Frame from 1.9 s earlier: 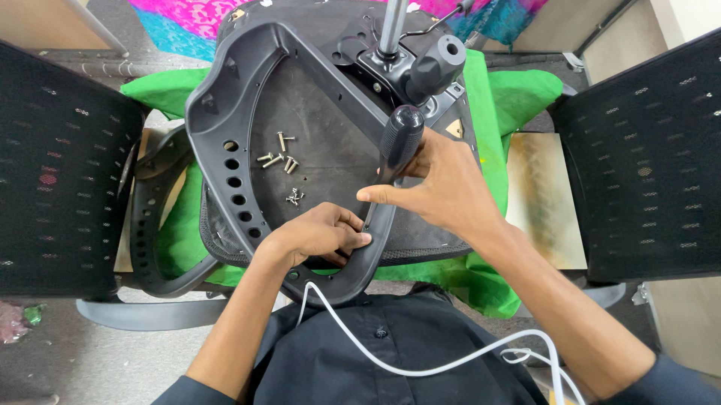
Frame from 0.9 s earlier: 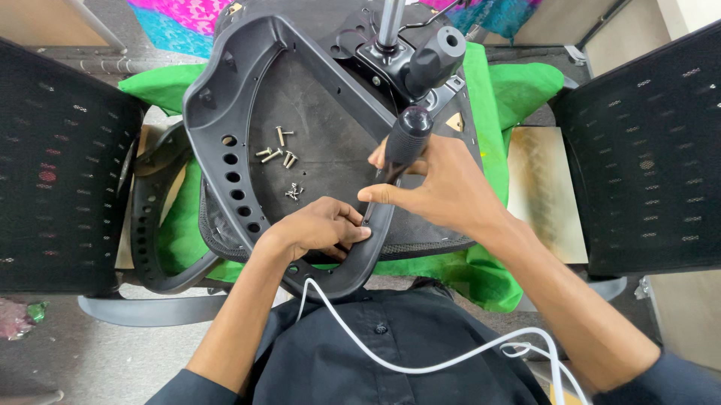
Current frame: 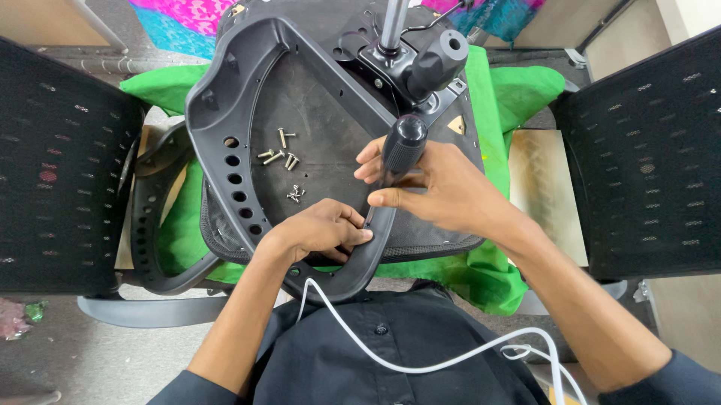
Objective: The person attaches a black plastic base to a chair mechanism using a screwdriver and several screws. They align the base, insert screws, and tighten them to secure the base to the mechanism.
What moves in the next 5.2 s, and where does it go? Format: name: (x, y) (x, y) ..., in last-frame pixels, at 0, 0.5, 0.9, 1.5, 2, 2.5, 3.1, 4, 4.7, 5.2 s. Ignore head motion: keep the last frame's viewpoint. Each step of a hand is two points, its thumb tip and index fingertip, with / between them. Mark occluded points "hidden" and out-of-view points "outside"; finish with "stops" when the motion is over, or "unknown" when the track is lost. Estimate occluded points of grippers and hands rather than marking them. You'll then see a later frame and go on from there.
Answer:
black-handled screwdriver: (395, 163) (386, 165) (375, 161) (381, 161) (381, 166) (379, 166) (388, 164) (389, 168) (383, 173) (379, 173)
right hand: (372, 200)/(365, 163) (360, 212)/(386, 181) (374, 198)/(364, 168) (374, 195)/(361, 160) (361, 204)/(372, 166) (370, 204)/(377, 165) (376, 205)/(360, 159) (370, 209)/(372, 175) (367, 120)/(376, 172) (375, 126)/(346, 158)

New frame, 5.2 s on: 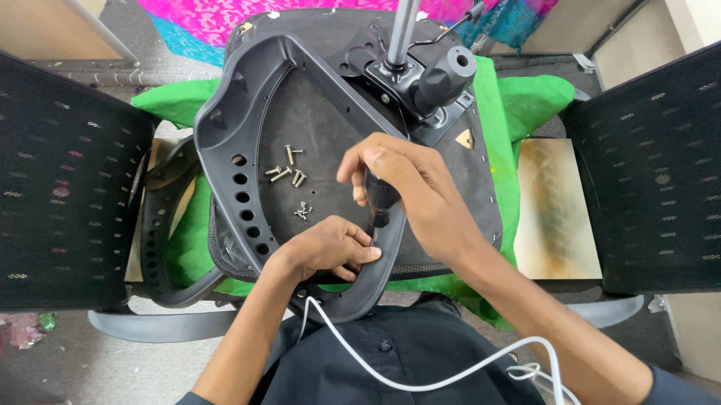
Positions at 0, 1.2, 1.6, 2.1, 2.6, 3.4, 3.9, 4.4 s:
black-handled screwdriver: (382, 198) (383, 200) (373, 199) (381, 201) (368, 204) (384, 197) stops
right hand: (378, 154)/(349, 183) (376, 162)/(374, 210) (384, 153)/(357, 188) (368, 163)/(368, 214) (373, 164)/(352, 195) (388, 155)/(376, 198) (401, 161)/(372, 189) (371, 156)/(357, 164)

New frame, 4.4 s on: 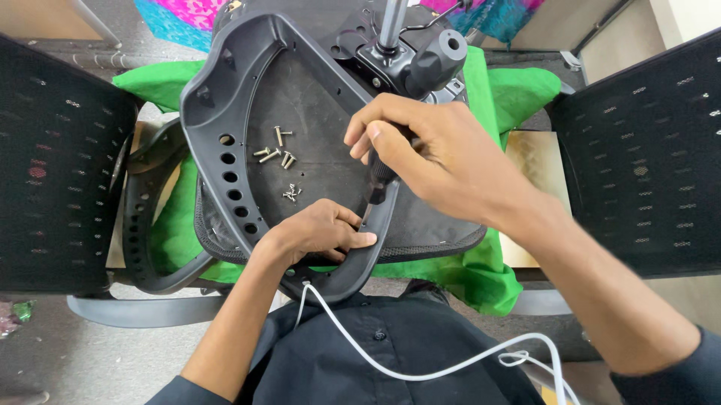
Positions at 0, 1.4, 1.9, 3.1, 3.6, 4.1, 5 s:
black-handled screwdriver: (381, 172) (386, 167) (392, 159) (388, 168) (386, 169) (377, 169) (390, 177)
right hand: (371, 127)/(356, 137) (392, 180)/(427, 163) (398, 183)/(375, 148) (408, 187)/(379, 169) (398, 186)/(374, 167) (395, 182)/(394, 166) (409, 201)/(382, 174)

